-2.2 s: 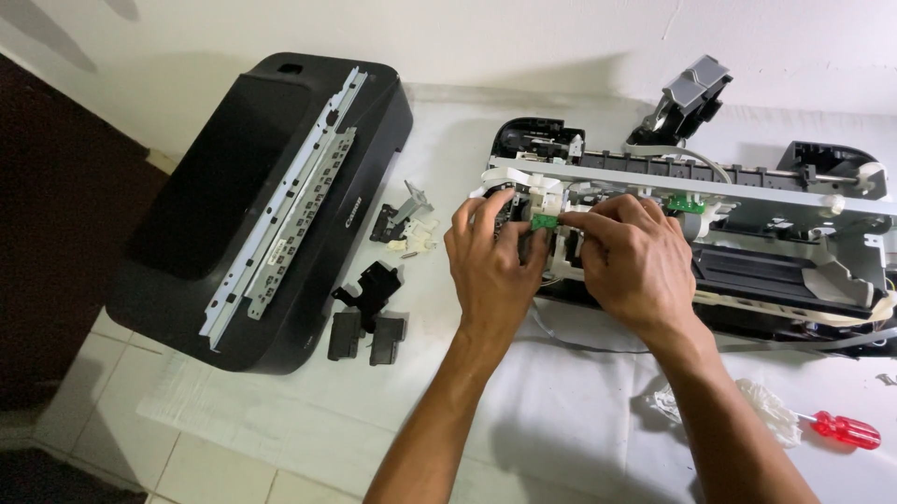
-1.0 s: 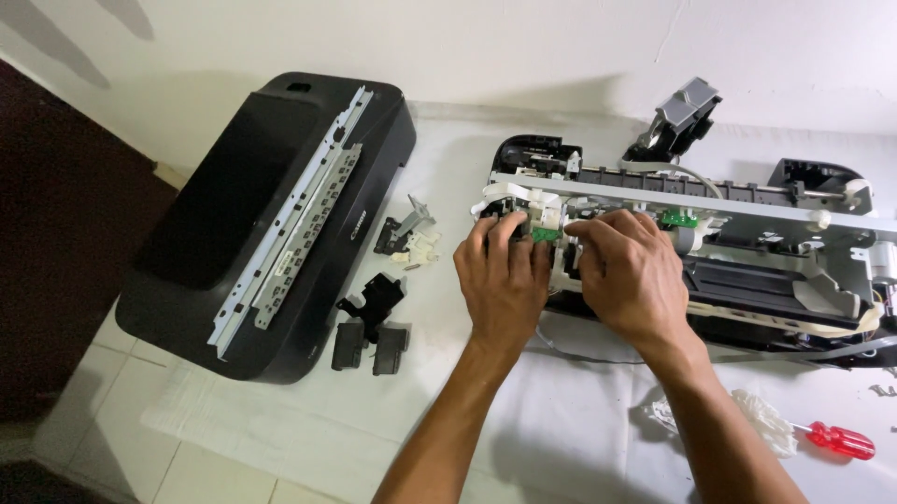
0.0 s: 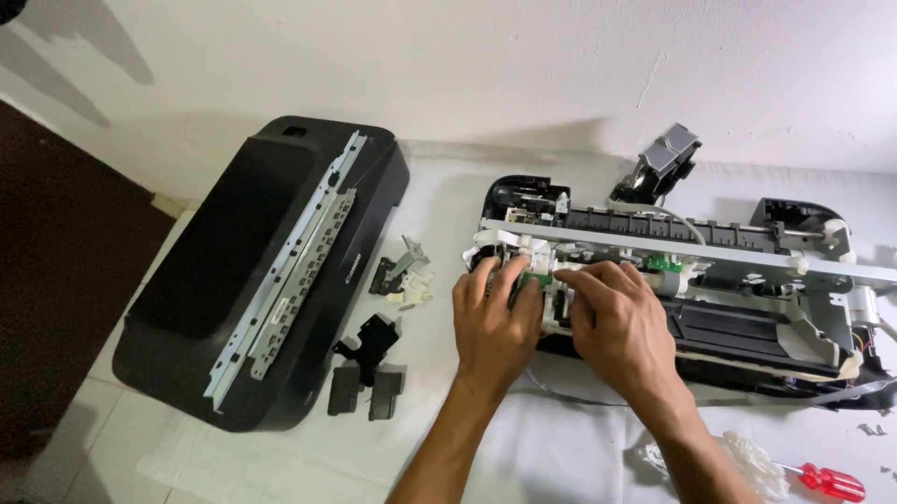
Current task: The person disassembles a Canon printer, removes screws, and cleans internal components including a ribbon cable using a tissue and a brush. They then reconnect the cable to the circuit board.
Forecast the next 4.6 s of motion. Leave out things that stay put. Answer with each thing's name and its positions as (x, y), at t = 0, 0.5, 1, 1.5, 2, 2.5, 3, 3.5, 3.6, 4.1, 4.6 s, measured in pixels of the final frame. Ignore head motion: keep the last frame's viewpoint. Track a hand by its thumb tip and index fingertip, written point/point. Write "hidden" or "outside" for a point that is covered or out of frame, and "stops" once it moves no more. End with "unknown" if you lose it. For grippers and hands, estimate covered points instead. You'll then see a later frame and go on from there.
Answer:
open printer chassis: (684, 290) (684, 290) (684, 290) (684, 290) (681, 283) (696, 276) (692, 267) stops
small green circuit board: (540, 280) (539, 277) (542, 278) (538, 270) (541, 276) (570, 291) (585, 298) stops
left hand: (536, 280)/(535, 281) (537, 280)/(541, 279) (539, 282)/(542, 278) (533, 287)/(535, 272) (540, 282)/(534, 273) (580, 304)/(565, 299) (580, 309)/(573, 298) (580, 297)/(572, 299) (581, 299)/(570, 301) (577, 298)/(570, 307) (584, 301)/(570, 306)
right hand: (579, 294)/(562, 278) (578, 302)/(558, 291) (581, 300)/(556, 287) (542, 312)/(546, 281) (545, 309)/(561, 292) (579, 324)/(600, 310) (597, 317)/(601, 300) stops

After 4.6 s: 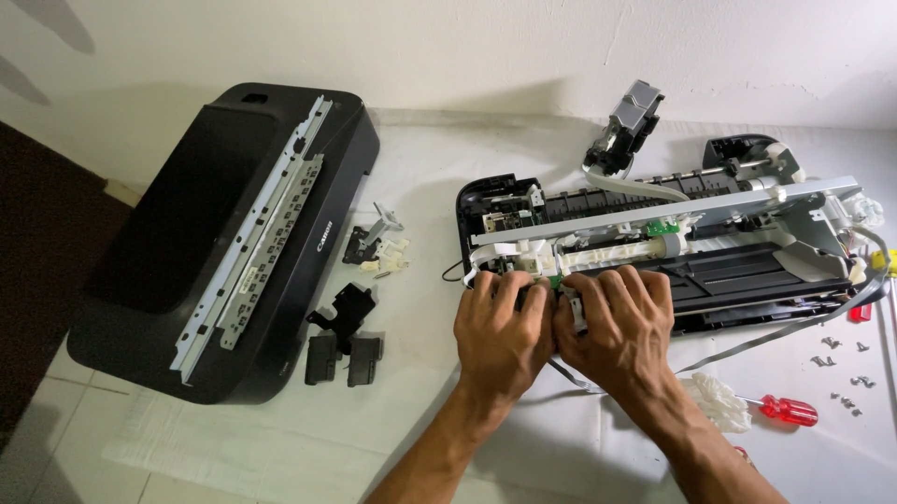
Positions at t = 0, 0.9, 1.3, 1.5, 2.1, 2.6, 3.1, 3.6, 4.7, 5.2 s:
left hand: (552, 284)/(539, 290) (546, 281)/(541, 281) (551, 285)/(545, 284) (557, 292)/(545, 283) (540, 306)/(523, 295) (541, 296)/(530, 292) stops
right hand: (568, 296)/(570, 285) (568, 293)/(570, 285) (562, 305)/(571, 272) (562, 321)/(565, 268) (560, 288)/(572, 273) (559, 280)/(576, 283) (559, 277)/(567, 279) (559, 276)/(567, 279) (557, 272)/(568, 278) (551, 262)/(561, 275)

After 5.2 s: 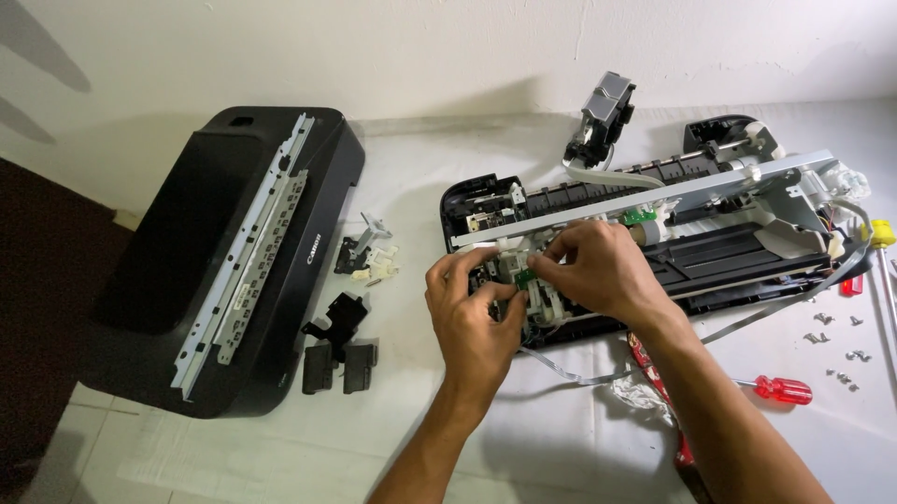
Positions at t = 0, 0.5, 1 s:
left hand: (522, 294)/(514, 295) (531, 287)/(513, 273) (521, 280)/(519, 261)
right hand: (533, 260)/(545, 271) (538, 258)/(550, 270) (560, 228)/(562, 237)

